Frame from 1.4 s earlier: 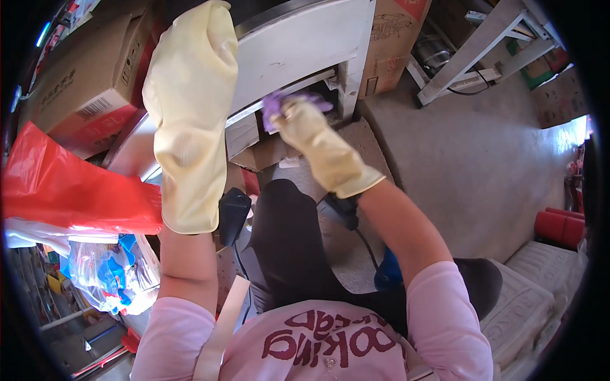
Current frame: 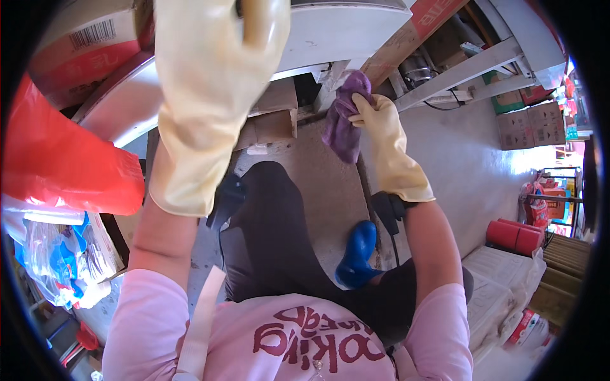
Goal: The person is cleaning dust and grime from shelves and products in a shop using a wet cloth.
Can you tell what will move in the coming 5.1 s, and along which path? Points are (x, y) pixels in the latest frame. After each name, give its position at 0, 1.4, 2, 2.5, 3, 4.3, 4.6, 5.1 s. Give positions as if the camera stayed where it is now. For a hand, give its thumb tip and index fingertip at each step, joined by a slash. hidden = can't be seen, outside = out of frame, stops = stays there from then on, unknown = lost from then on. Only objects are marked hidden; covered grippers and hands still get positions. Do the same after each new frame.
purple cleaning cloth: (345, 116) (320, 95) (343, 141) (326, 130) (353, 84) (324, 114) (354, 106) (321, 113)
left hand: outside (302, 79)/(297, 83) (333, 125)/(329, 121) (313, 118)/(303, 114) (336, 74)/(328, 74) (324, 105)/(311, 108) (337, 106)/(330, 107) (314, 118)/(308, 117)
right hand: (354, 96)/(353, 103) (431, 221)/(425, 197) (415, 211)/(406, 189) (418, 216)/(410, 192) (417, 212)/(408, 188) (421, 217)/(413, 194) (425, 220)/(417, 197) (426, 226)/(419, 201)

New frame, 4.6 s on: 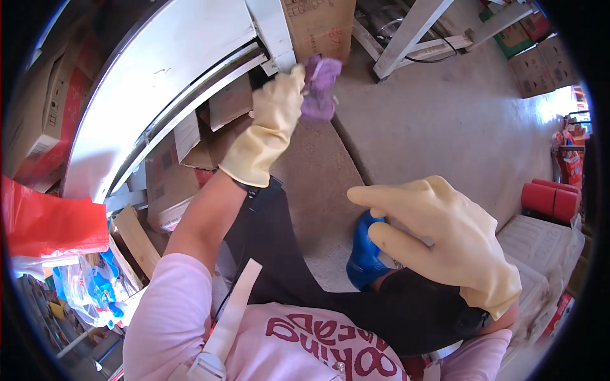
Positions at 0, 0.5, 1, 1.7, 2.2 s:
purple cleaning cloth: (320, 86) (300, 101) (323, 69) (301, 107) (313, 107)
left hand: (300, 91)/(294, 95) (293, 108)/(287, 108) (312, 78)/(313, 75) (296, 100)/(295, 101) (306, 118)/(302, 114)
right hand: (381, 230)/(369, 198) (381, 240)/(369, 204) (377, 243)/(363, 209) (377, 240)/(354, 209) (384, 236)/(357, 203)

